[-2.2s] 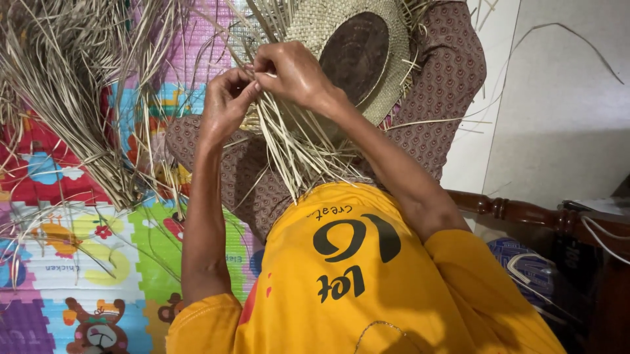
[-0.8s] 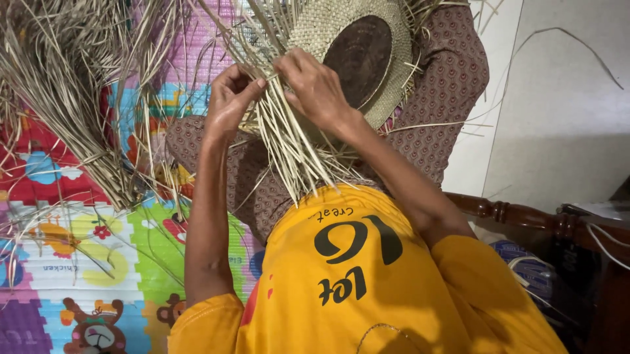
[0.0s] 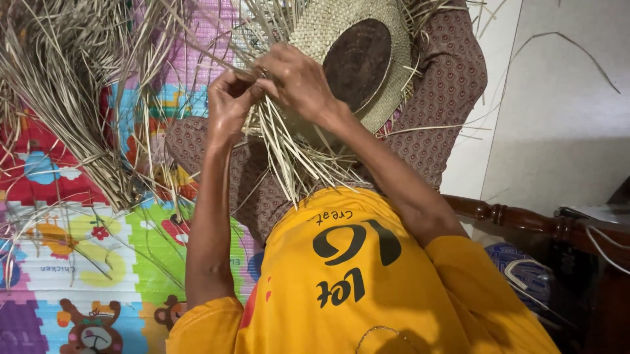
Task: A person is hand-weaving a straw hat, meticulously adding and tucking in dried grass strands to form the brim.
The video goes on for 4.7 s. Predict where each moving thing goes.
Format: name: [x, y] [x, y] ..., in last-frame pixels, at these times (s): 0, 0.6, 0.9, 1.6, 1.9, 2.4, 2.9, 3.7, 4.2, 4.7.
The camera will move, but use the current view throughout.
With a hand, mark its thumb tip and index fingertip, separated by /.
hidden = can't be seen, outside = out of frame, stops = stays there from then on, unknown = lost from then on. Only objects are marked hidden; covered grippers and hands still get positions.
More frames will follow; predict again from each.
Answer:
left hand: [265, 86]/[257, 83] [270, 86]/[272, 81] [275, 81]/[270, 81] [272, 82]/[274, 81] [274, 81]/[272, 76] [276, 84]/[274, 85] [277, 81]/[274, 77] [273, 75]/[259, 64] [277, 75]/[273, 86] [281, 79]/[279, 87]
right hand: [263, 77]/[260, 69] [267, 68]/[267, 75] [275, 73]/[278, 74] [271, 72]/[271, 71] [274, 65]/[277, 64] [286, 84]/[277, 82] [276, 43]/[275, 42] [279, 77]/[285, 77] [301, 94]/[297, 93] [288, 70]/[288, 70]

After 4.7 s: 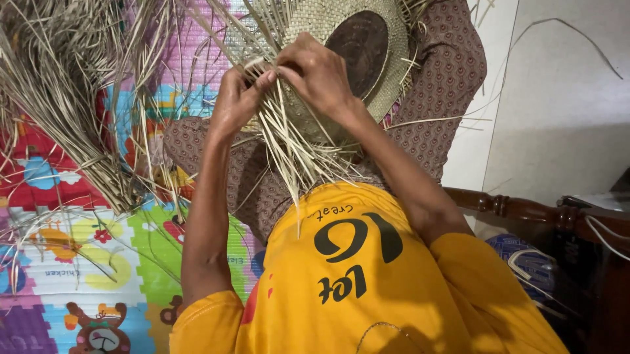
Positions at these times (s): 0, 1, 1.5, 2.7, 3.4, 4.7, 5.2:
left hand: [275, 75]/[273, 83] [273, 70]/[268, 74] [275, 76]/[277, 73] [275, 69]/[256, 59] [283, 64]/[266, 63] [277, 76]/[274, 73] [278, 73]/[271, 68]
right hand: [281, 65]/[281, 65] [286, 77]/[285, 80] [261, 38]/[267, 42] [292, 77]/[293, 79] [263, 131]/[258, 123] [288, 69]/[277, 56] [286, 74]/[283, 74]

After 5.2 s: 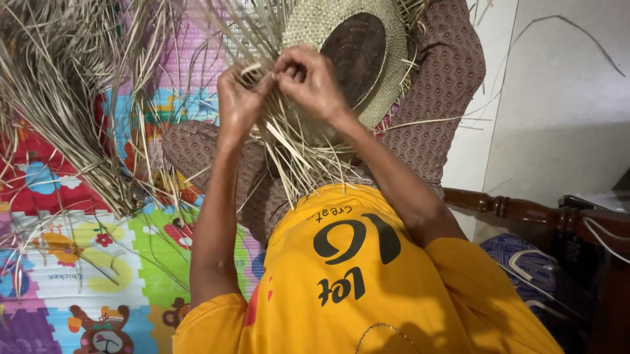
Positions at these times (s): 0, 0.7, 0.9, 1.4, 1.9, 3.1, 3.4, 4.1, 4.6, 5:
left hand: [272, 76]/[265, 71] [258, 91]/[257, 81] [249, 100]/[243, 89] [243, 99]/[241, 96] [239, 93]/[238, 94] [245, 88]/[237, 75] [251, 88]/[242, 79] [243, 88]/[237, 93] [242, 89]/[237, 90] [245, 94]/[241, 92]
right hand: [280, 77]/[277, 77] [201, 138]/[191, 142] [196, 146]/[192, 152] [248, 85]/[242, 81] [258, 81]/[261, 84] [297, 92]/[291, 68] [279, 86]/[276, 84] [279, 75]/[266, 74] [252, 77]/[259, 78] [250, 77]/[257, 76]

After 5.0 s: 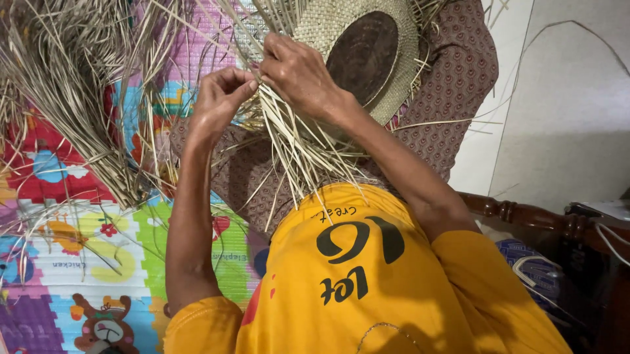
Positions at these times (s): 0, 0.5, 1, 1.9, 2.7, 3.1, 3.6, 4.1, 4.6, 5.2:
right hand: [263, 71]/[270, 70] [287, 56]/[286, 55] [282, 70]/[282, 64] [260, 78]/[260, 79] [252, 60]/[253, 56] [267, 85]/[265, 88] [268, 83]/[272, 83] [274, 77]/[272, 78] [273, 74]/[276, 83] [253, 74]/[258, 66]

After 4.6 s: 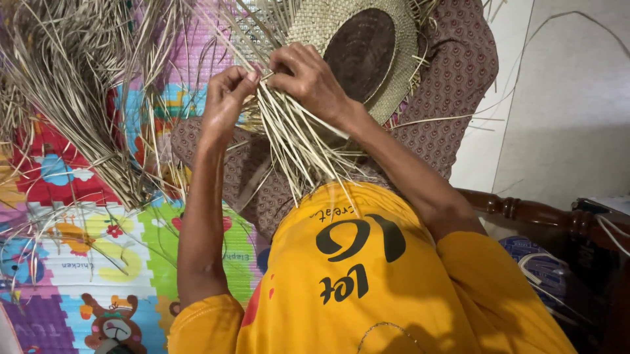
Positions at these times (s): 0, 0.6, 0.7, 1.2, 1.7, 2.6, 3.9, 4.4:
left hand: [256, 77]/[253, 86] [262, 81]/[256, 84] [262, 84]/[260, 84] [260, 83]/[256, 83] [258, 80]/[255, 86] [264, 79]/[263, 81] [263, 81]/[261, 70] [264, 83]/[259, 71]
right hand: [272, 73]/[275, 82] [251, 74]/[257, 66] [249, 68]/[258, 68] [271, 72]/[271, 78] [266, 76]/[266, 81] [270, 86]/[266, 86] [259, 74]/[256, 57] [269, 76]/[267, 76]

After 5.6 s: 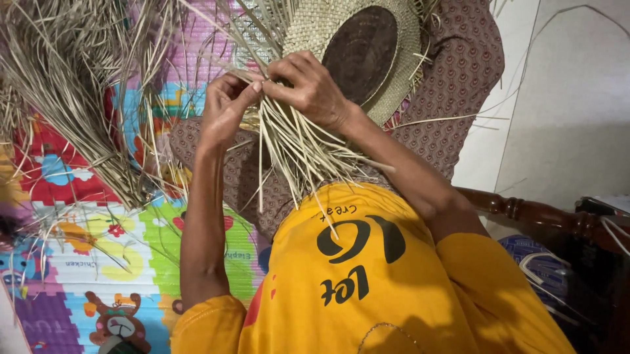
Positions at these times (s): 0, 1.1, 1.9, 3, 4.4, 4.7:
left hand: [261, 89]/[256, 86] [263, 83]/[260, 76] [263, 81]/[261, 81] [266, 78]/[265, 85] [270, 75]/[261, 65] [270, 73]/[266, 66]
right hand: [268, 86]/[265, 86] [258, 71]/[259, 65] [268, 71]/[264, 78] [280, 72]/[275, 70] [272, 65]/[272, 63] [264, 55]/[262, 54]

